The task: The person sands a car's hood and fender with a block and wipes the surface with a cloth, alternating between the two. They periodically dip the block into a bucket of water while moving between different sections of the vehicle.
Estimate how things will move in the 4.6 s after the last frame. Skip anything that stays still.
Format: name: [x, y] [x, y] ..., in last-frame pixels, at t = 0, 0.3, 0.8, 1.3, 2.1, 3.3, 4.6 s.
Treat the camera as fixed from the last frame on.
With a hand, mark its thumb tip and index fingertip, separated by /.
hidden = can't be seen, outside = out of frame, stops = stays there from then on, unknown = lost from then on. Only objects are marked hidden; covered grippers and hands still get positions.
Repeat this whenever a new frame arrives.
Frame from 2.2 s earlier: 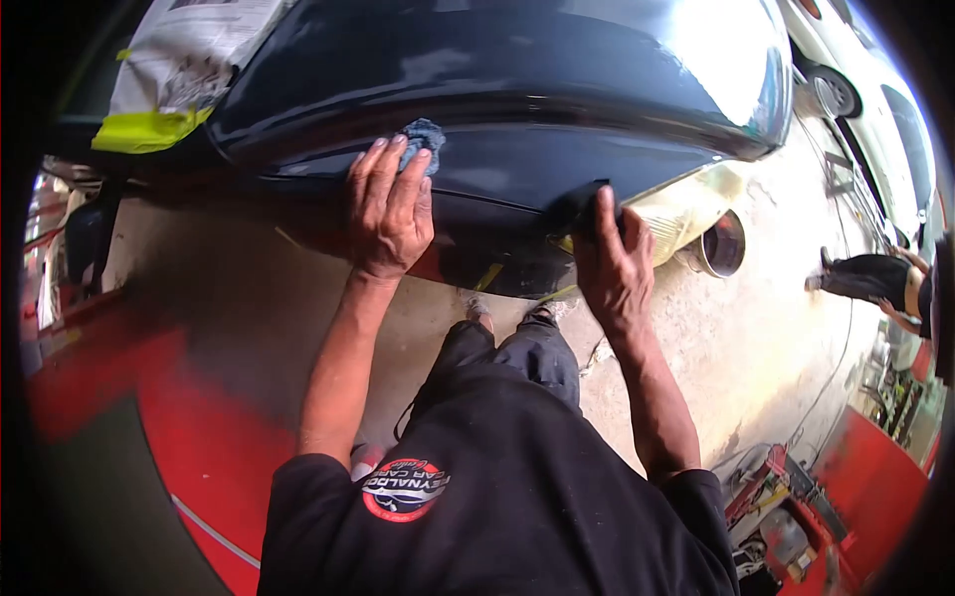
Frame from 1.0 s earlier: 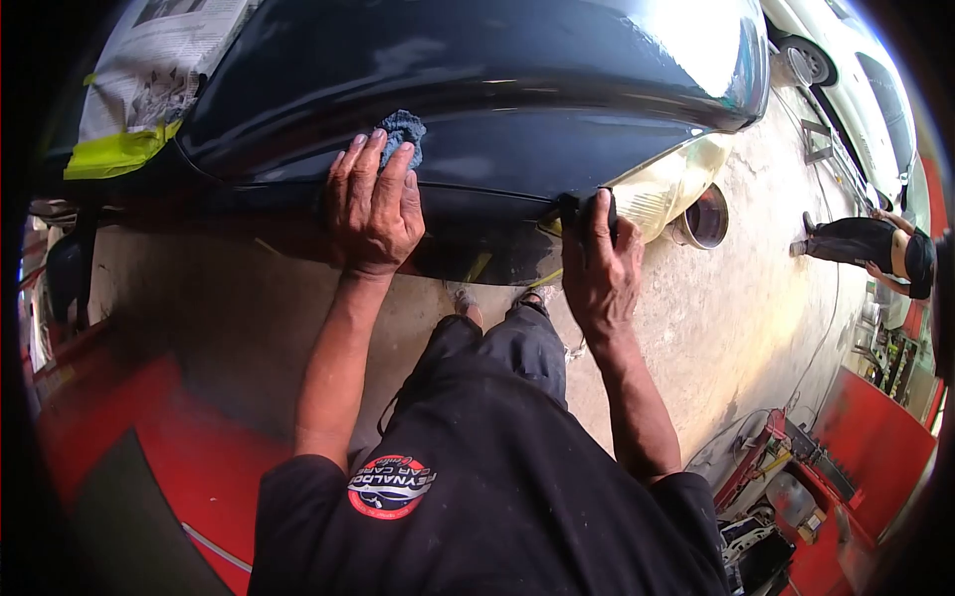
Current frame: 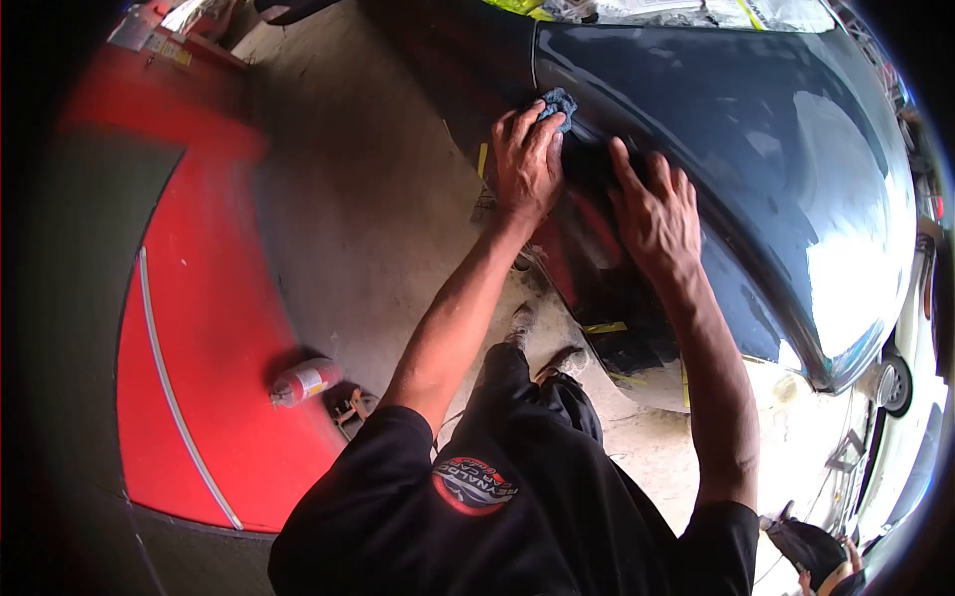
blue cloth: [557, 107] [462, 157] [433, 192] [417, 208] [428, 200] [507, 61] [769, 176]
black sanding block: [628, 161] [670, 232] [609, 148] [539, 89] [537, 49] [706, 116] [825, 322]
left hand: [555, 134]/[561, 116] [451, 168]/[455, 151] [425, 200]/[427, 188] [406, 219]/[409, 207] [415, 209]/[420, 198] [490, 79]/[501, 62] [764, 202]/[766, 179]
right hand: [616, 196]/[616, 147] [665, 258]/[669, 209] [605, 184]/[593, 134] [535, 124]/[519, 76] [540, 75]/[518, 38] [689, 130]/[706, 89] [809, 326]/[842, 312]

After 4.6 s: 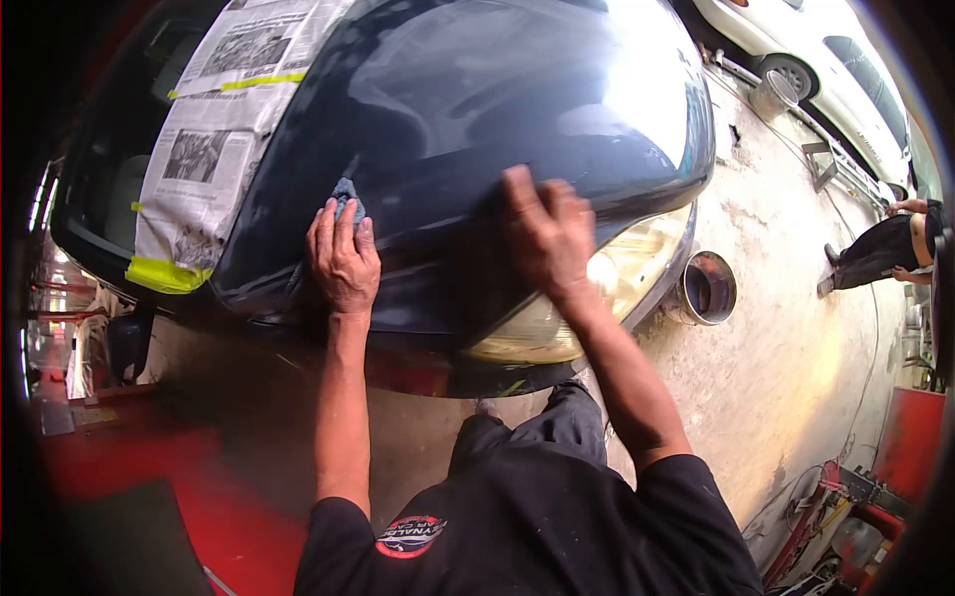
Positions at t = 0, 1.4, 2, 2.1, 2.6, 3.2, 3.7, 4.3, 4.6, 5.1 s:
blue cloth: [345, 200] [592, 115] [641, 95] [651, 95] [664, 94] stops
black sanding block: [521, 197] [716, 181] [726, 173] [718, 194] [725, 151] [719, 119] [726, 160] [725, 153] [723, 146] [721, 128]
left hand: [364, 217]/[349, 202] [670, 143]/[667, 125] [687, 119]/[685, 108] stops
right hand: [520, 217]/[518, 169] [720, 177]/[733, 182] [716, 182]/[739, 164] [703, 205]/[727, 178] [721, 157]/[734, 138] [717, 128]/[728, 111] [715, 172]/[734, 148] [724, 161]/[734, 149] [723, 154]/[731, 141] [720, 137]/[728, 123]

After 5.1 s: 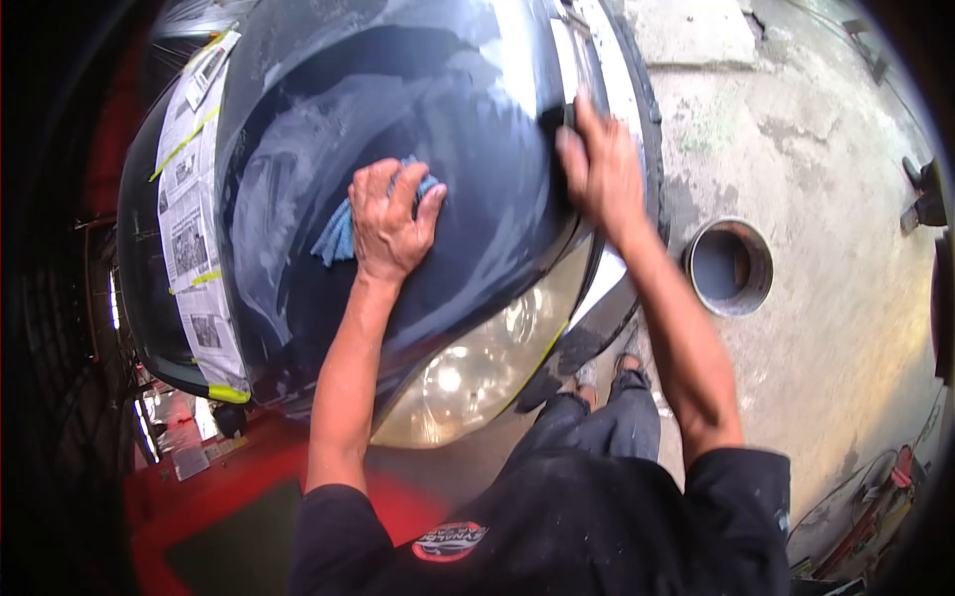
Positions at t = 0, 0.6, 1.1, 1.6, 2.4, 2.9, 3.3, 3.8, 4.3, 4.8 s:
black sanding block: [561, 122] [534, 197] [513, 146] [510, 169] outside [448, 38] [458, 6] outside outside [509, 20]
right hand: [560, 144]/[576, 101] [542, 231]/[521, 184] [536, 175]/[499, 123] [529, 188]/[491, 136] [514, 12]/outside [467, 54]/[440, 13] [468, 12]/outside outside outside [519, 31]/outside

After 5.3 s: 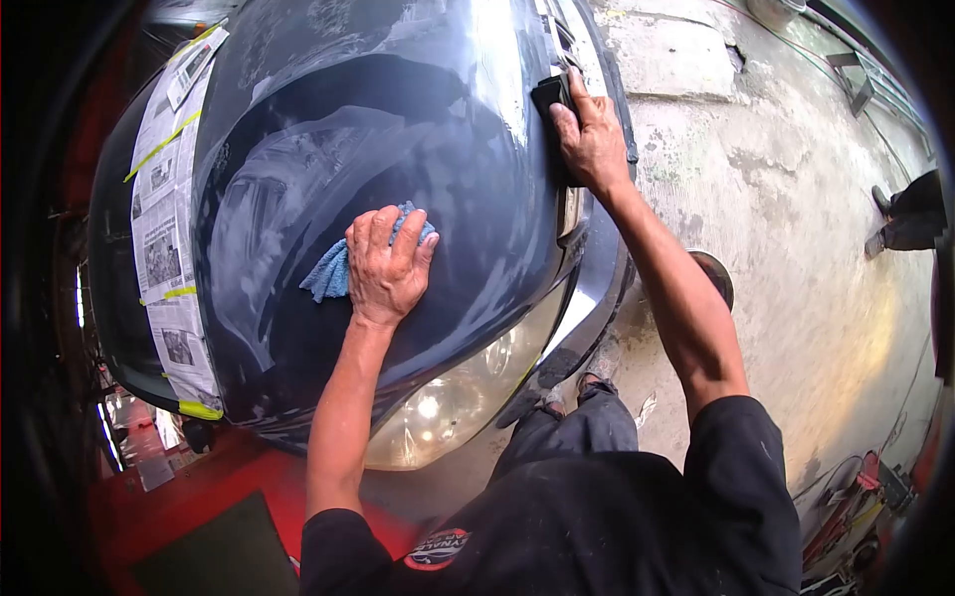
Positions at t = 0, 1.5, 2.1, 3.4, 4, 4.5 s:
black sanding block: [552, 97] [552, 193] [466, 310] [456, 307] [506, 172] [528, 171]
left hand: [434, 238]/[421, 214] [440, 243]/[424, 225] [420, 228]/[409, 214] [408, 228]/[404, 211] [438, 237]/[417, 208] [443, 240]/[420, 208]
right hand: [556, 109]/[573, 72] [549, 214]/[576, 176] [483, 322]/[453, 290] [473, 332]/[426, 307] [513, 185]/[521, 134] [527, 191]/[550, 142]

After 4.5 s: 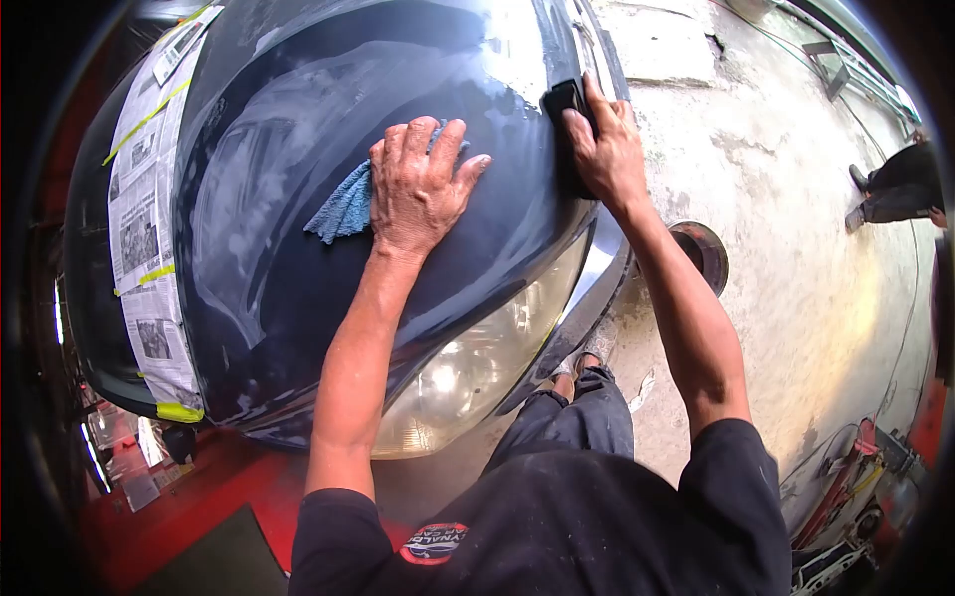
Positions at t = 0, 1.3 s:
black sanding block: [566, 103] [585, 99]
right hand: [565, 122]/[587, 77] [585, 114]/[608, 84]

